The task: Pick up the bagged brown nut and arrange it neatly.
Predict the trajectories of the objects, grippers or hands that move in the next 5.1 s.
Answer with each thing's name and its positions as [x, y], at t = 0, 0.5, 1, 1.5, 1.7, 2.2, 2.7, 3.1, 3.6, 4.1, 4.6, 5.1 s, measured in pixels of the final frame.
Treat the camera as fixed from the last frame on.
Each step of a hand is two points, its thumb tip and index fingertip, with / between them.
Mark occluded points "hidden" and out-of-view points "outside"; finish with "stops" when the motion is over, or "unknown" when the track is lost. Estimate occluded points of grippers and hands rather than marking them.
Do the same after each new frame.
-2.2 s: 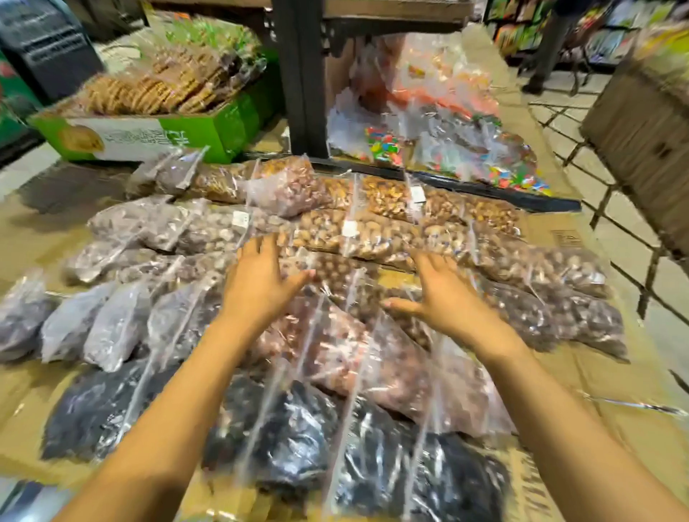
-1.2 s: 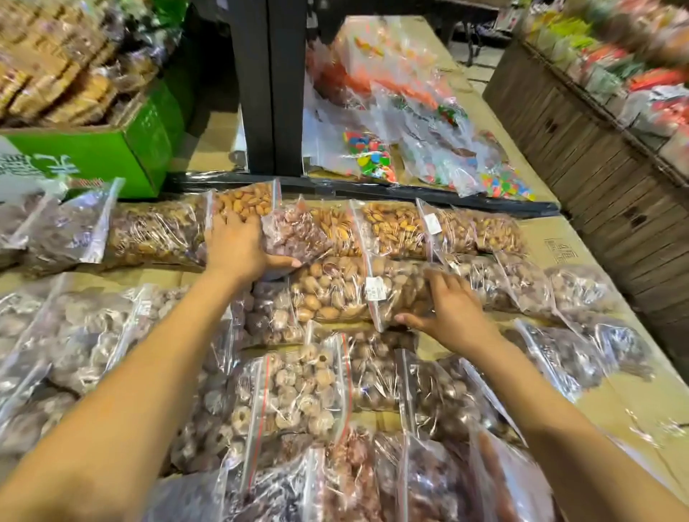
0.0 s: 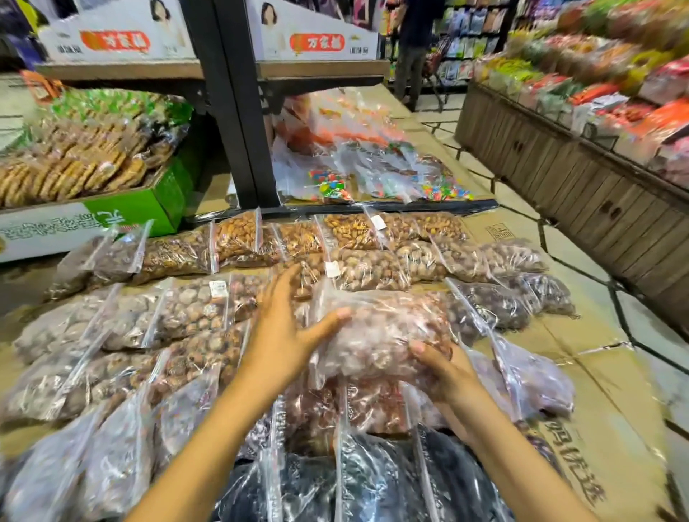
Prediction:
clear bag of pinkish dried fruit: [379, 334] [483, 349] [599, 351] [575, 360] [561, 363] [558, 367] [566, 365] [554, 366] [543, 366] [550, 367] [566, 358] [566, 358]
clear bag of pinkish dried fruit: [533, 379] [533, 379] [514, 379] [495, 378] [496, 377] [507, 376] [519, 374] [506, 380] [506, 380] [509, 375] [488, 379] [493, 379]
clear bag of pale pink dried fruit: [455, 379] [455, 379] [455, 379] [455, 379] [455, 379] [455, 379] [455, 379] [455, 379] [455, 379] [463, 383] [471, 387] [474, 389]
left hand: [357, 315]/[309, 258] [470, 323]/[423, 328] [631, 339]/[594, 323] [563, 407]/[507, 337] [560, 401]/[505, 336] [559, 378]/[516, 341] [571, 399]/[509, 333] [554, 406]/[526, 331] [562, 401]/[507, 358] [557, 392]/[496, 324] [476, 364]/[461, 358] [455, 370]/[468, 371]
right hand: [404, 357]/[397, 345] [533, 382]/[496, 343] [614, 408]/[609, 314] [611, 404]/[587, 339] [606, 407]/[564, 343] [604, 405]/[558, 332] [615, 412]/[574, 326] [598, 402]/[573, 338] [596, 398]/[567, 333] [608, 405]/[565, 328] [522, 414]/[492, 334] [521, 412]/[491, 335]

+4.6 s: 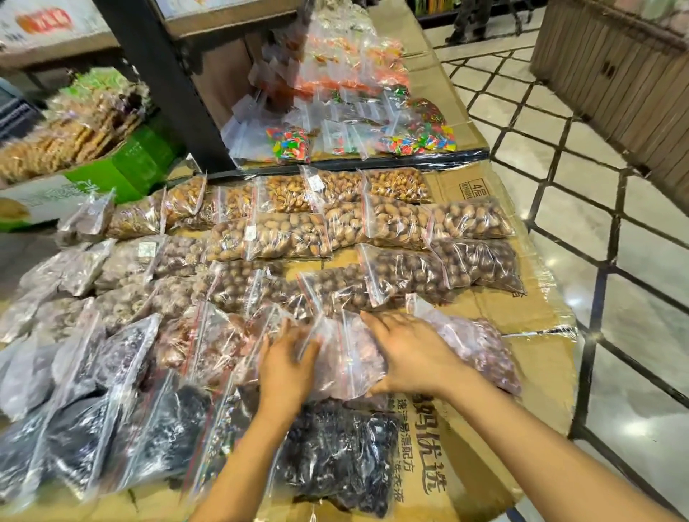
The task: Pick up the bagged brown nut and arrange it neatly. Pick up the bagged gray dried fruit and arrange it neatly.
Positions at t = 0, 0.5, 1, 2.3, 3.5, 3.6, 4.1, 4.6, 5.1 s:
clear bag of pinkish dried fruit: [364, 353] [369, 353] [368, 351] [389, 355] stops
clear bag of black dried fruit: [336, 454] [336, 454] [336, 454] [331, 441] [330, 450] [316, 459] [326, 460] stops
clear bag of black dried fruit: hidden hidden [14, 459] [14, 459] [14, 459] [14, 459] [36, 460] [18, 456] outside
clear bag of black dried fruit: hidden hidden hidden hidden [0, 508] [0, 508] [24, 452] [41, 445] [40, 447]
left hand: [323, 336]/[319, 329] [291, 339]/[300, 342] [259, 334]/[247, 323] [201, 331]/[199, 321] outside/[128, 453] outside/[86, 450] [34, 508]/[44, 421] [13, 501]/[50, 413] [11, 504]/[27, 427]
right hand: [358, 391]/[361, 307] [355, 389]/[366, 307] [356, 394]/[362, 306] [261, 498]/[335, 400] outside/[344, 416] outside/[317, 434] [65, 433]/[114, 402] [98, 423]/[93, 431] [92, 422]/[87, 429]

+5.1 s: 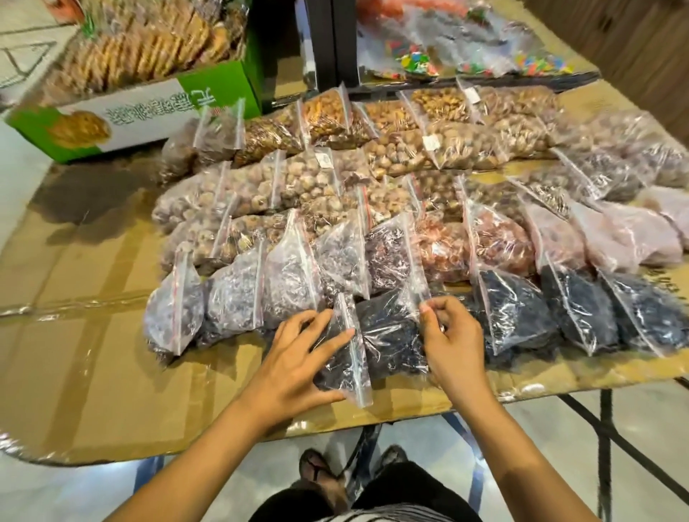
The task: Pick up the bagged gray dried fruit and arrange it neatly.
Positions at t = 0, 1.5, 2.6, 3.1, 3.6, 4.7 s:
clear bag of black dried fruit: [342, 355] [284, 341] stops
clear bag of black dried fruit: [393, 328] [407, 328] [407, 328] [407, 328] [407, 328] hidden
clear bag of gray dried fruit: [173, 310] [168, 285] stops
clear bag of gray dried fruit: [235, 293] [202, 267] [229, 299] [233, 297] [245, 289] [245, 289]
clear bag of gray dried fruit: [293, 274] [293, 274] [270, 258] [274, 265] [288, 269] [273, 263]
clear bag of round brown nuts: [197, 243] [197, 243] [197, 243] [197, 243] [197, 243] [210, 237]
left hand: [353, 392]/[350, 318] [155, 316]/[156, 248] [249, 254]/[244, 244] [246, 256]/[244, 242] [289, 247]/[277, 256] [194, 221]/[196, 213]
right hand: [422, 305]/[418, 313] [201, 242]/[197, 249] [287, 232]/[287, 245] [294, 245]/[293, 254] [355, 255]/[349, 257] [268, 222]/[279, 213]

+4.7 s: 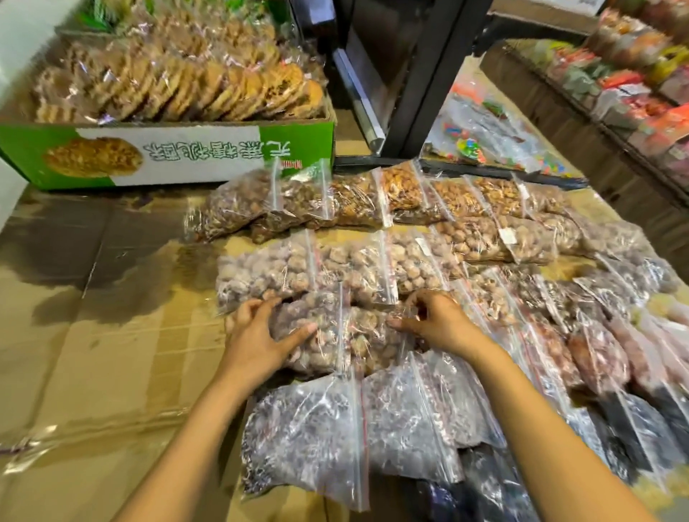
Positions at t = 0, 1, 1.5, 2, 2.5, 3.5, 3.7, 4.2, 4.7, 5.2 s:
clear bag of gray dried fruit: [307, 436] [307, 436] [307, 436] [307, 436] [307, 436] [307, 436] [307, 436] [274, 428] [282, 442] [302, 423]
clear bag of round brown nuts: [310, 332] [306, 336] [303, 338] [344, 334] [321, 334] stops
clear bag of round brown nuts: [375, 339] [387, 320] [386, 318] [399, 318] [388, 314] stops
clear bag of round brown nuts: [266, 271] [266, 271] [266, 271] [266, 271] [288, 264] [315, 257] [315, 256] [279, 293] stops
clear bag of round brown nuts: [353, 269] [353, 269] [353, 269] [353, 269] [353, 259] [369, 251] [374, 252] [365, 259] stops
left hand: [314, 321]/[283, 296] [291, 308]/[245, 316] [283, 302]/[240, 301] [315, 295]/[283, 307] [297, 270]/[252, 240] [327, 285]/[306, 238] [317, 275]/[267, 228] [429, 474]/[385, 366] [434, 467]/[386, 353] [351, 409]/[305, 381]
right hand: [394, 323]/[407, 314] [408, 296]/[412, 304] [406, 295]/[414, 298] [407, 302]/[412, 294] [394, 262]/[404, 253] [397, 251]/[398, 259] [396, 265]/[413, 250] [542, 415]/[574, 413] [545, 441]/[566, 423] [556, 423]/[556, 386]

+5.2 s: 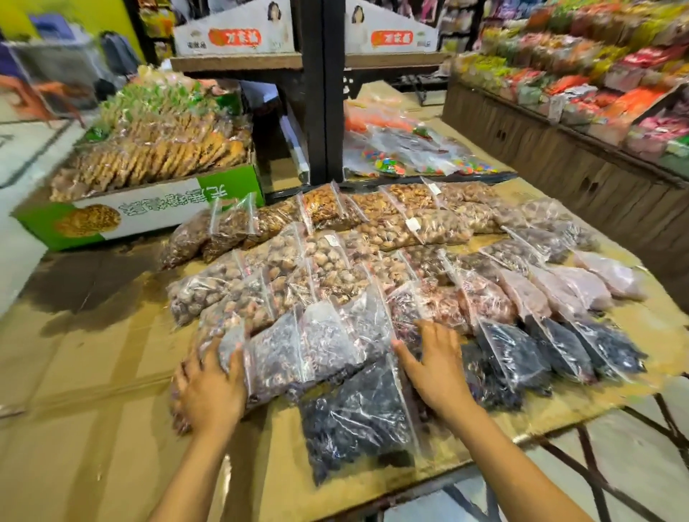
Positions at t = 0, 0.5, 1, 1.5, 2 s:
clear bag of round brown nuts: [205, 288] [205, 288] [224, 275] [223, 249] [238, 256]
left hand: [238, 347]/[217, 341] [210, 306]/[174, 292] [229, 282]/[208, 271] [224, 250]/[214, 247] [224, 252]/[219, 243]
right hand: [394, 336]/[414, 318] [326, 303]/[353, 281] [279, 282]/[312, 278] [279, 285]/[307, 279] [278, 283]/[304, 281]

